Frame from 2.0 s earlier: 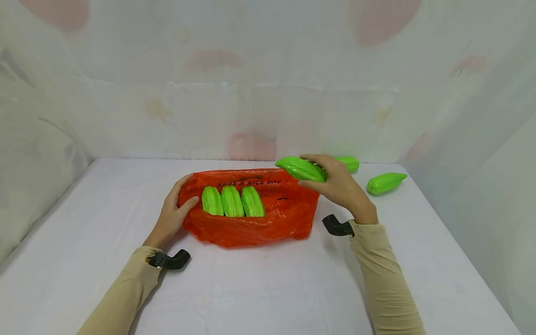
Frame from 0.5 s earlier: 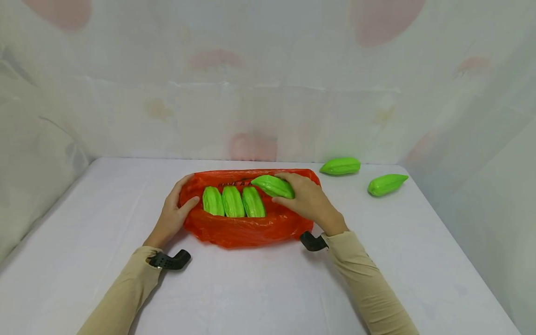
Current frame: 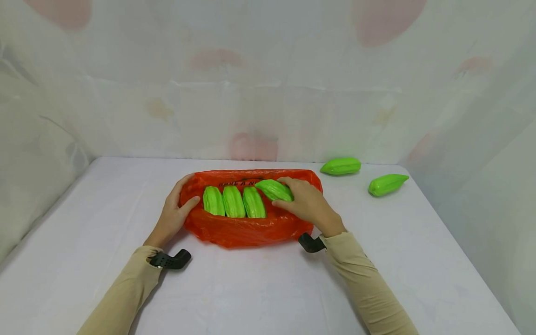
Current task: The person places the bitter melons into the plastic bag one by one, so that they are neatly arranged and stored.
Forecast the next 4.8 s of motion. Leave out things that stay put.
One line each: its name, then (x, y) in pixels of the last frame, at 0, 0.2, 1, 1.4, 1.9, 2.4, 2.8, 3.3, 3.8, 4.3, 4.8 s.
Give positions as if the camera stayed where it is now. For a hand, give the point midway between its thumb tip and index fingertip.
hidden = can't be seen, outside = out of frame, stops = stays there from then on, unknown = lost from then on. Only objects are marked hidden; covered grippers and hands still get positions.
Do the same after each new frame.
green bitter melon: (276, 191) (276, 191) (276, 198) (273, 201) stops
right hand: (269, 193) (270, 192) (268, 192) (266, 193) (265, 196) (266, 195) (267, 194) (275, 189) (283, 183) (293, 176) (300, 173)

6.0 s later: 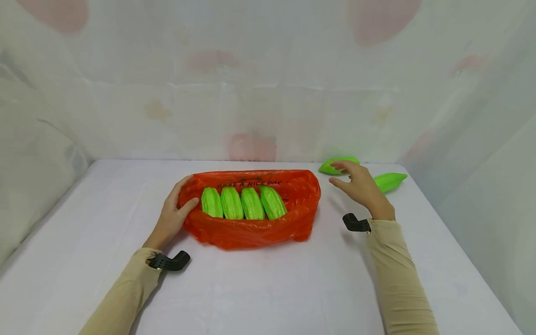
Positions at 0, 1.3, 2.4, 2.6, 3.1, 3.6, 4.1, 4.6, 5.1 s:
green bitter melon: (386, 183) (386, 183) (384, 185) (383, 185) (378, 185) (376, 185) (371, 187) (368, 187) (362, 186)
right hand: (326, 173) (361, 181) (373, 188) (373, 187) (367, 186) (366, 186) (363, 189) (361, 187) (355, 185)

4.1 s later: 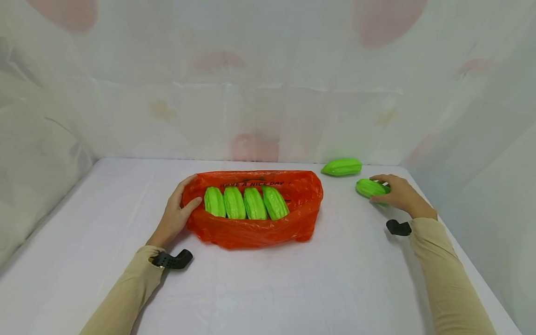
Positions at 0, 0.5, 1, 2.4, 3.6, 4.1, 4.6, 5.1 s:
green bitter melon: (374, 189) (371, 189) (365, 187) (351, 182) (332, 179) (319, 178) (305, 180) (293, 181)
right hand: (365, 190) (364, 189) (357, 186) (341, 180) (321, 178) (308, 178) (296, 180) (283, 183)

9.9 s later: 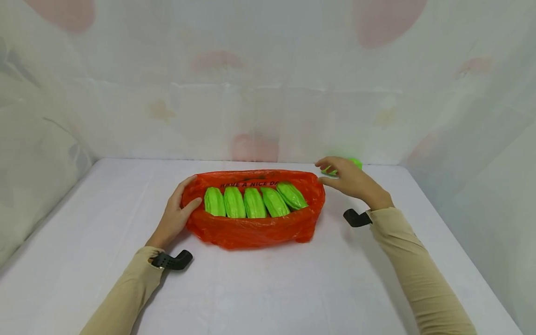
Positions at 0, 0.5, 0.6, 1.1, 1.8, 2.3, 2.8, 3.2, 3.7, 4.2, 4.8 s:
right hand: (313, 174) (321, 173) (322, 173) (330, 169) (337, 167) (337, 169) (339, 170) (340, 171) (338, 172) (335, 171) (328, 168)

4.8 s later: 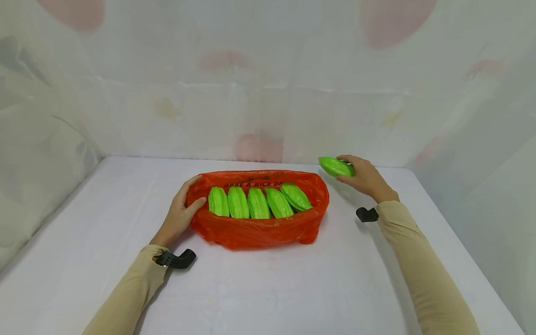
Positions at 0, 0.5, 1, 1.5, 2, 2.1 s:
green bitter melon: (338, 167) (329, 166) (319, 163) (309, 162) (297, 165) (293, 165)
right hand: (332, 169) (325, 166) (316, 164) (304, 162) (292, 166) (288, 167)

